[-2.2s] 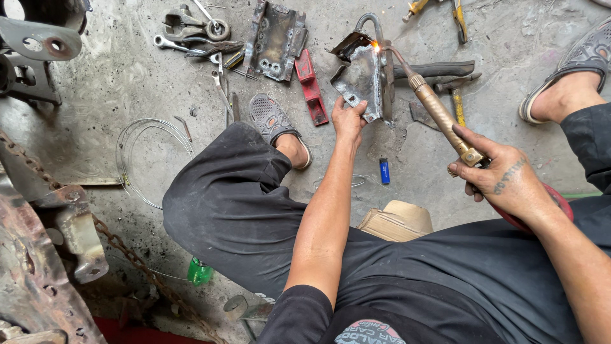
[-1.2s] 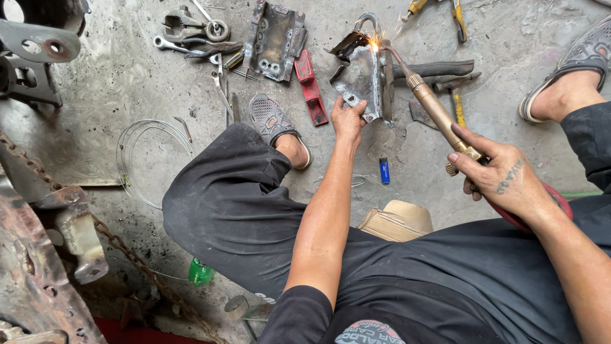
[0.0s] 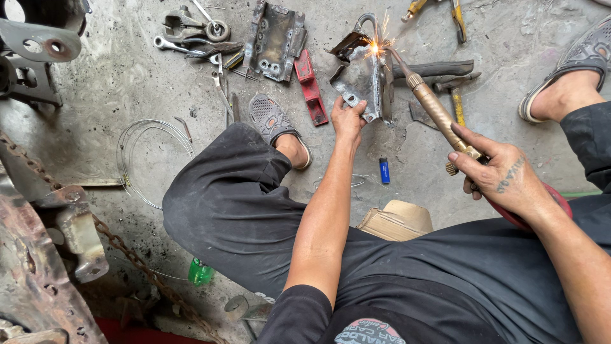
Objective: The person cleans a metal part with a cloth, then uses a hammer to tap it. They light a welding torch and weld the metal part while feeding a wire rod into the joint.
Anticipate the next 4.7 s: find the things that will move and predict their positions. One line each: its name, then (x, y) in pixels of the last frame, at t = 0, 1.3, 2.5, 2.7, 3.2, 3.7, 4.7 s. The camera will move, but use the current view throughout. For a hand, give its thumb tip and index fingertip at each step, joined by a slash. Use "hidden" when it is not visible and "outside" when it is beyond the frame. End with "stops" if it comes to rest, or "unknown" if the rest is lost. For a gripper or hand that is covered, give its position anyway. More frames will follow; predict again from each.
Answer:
brass welding torch: (439, 115) (439, 114) (465, 86) (475, 80) (464, 95) (471, 91) (469, 87)
right hand: (452, 159)/(451, 128) (452, 157)/(452, 127) (473, 148)/(480, 106) (482, 148)/(491, 103) (476, 159)/(484, 115) (480, 156)/(488, 112) (479, 154)/(486, 110)

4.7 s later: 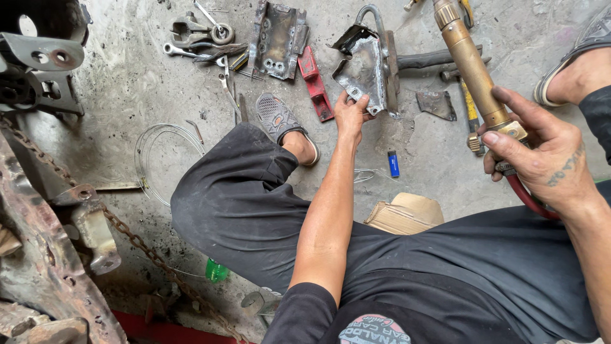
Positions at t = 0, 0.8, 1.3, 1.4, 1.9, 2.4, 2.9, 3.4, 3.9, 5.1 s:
brass welding torch: (473, 70) (474, 74) (474, 73) (474, 73) (472, 74) (470, 74) (470, 73) (471, 74) (474, 81) (529, 76)
folded filler wire: (362, 176) (362, 176) (362, 176) (362, 176) (362, 176) (362, 176) (362, 176) (362, 176) (362, 176) (373, 190)
left hand: (367, 93)/(362, 83) (364, 96)/(362, 85) (365, 98)/(362, 85) (365, 98)/(362, 87) (364, 100)/(362, 87) (364, 99)/(361, 85) (364, 98)/(361, 85) (363, 97)/(362, 85) (363, 96)/(360, 85) (384, 177)/(382, 171)
right hand: (487, 139)/(493, 93) (488, 142)/(495, 95) (486, 142)/(494, 95) (487, 141)/(494, 94) (485, 141)/(492, 95) (485, 141)/(491, 95) (487, 142)/(492, 95) (485, 142)/(492, 96) (488, 143)/(493, 97) (551, 153)/(546, 116)

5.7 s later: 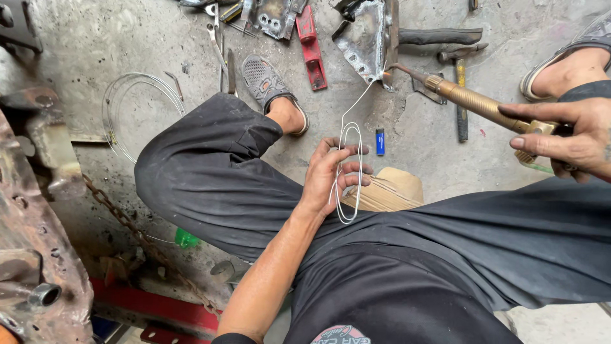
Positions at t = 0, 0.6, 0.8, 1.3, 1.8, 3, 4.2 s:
brass welding torch: (475, 102) (468, 109) (467, 107) (460, 109) (458, 112) (459, 115) (454, 115)
folded filler wire: (349, 162) (369, 143) (368, 151) (366, 133) (397, 119) (409, 119) (410, 117)
left hand: (345, 149)/(346, 144) (355, 158)/(346, 128) (348, 157)/(338, 130) (341, 155)/(338, 136) (356, 159)/(351, 146) (372, 159)/(366, 151) (374, 157)/(366, 151)
right hand: (521, 145)/(513, 116) (510, 152)/(501, 123) (509, 149)/(500, 122) (503, 153)/(492, 125) (493, 160)/(488, 129) (497, 163)/(483, 125) (495, 174)/(480, 131)

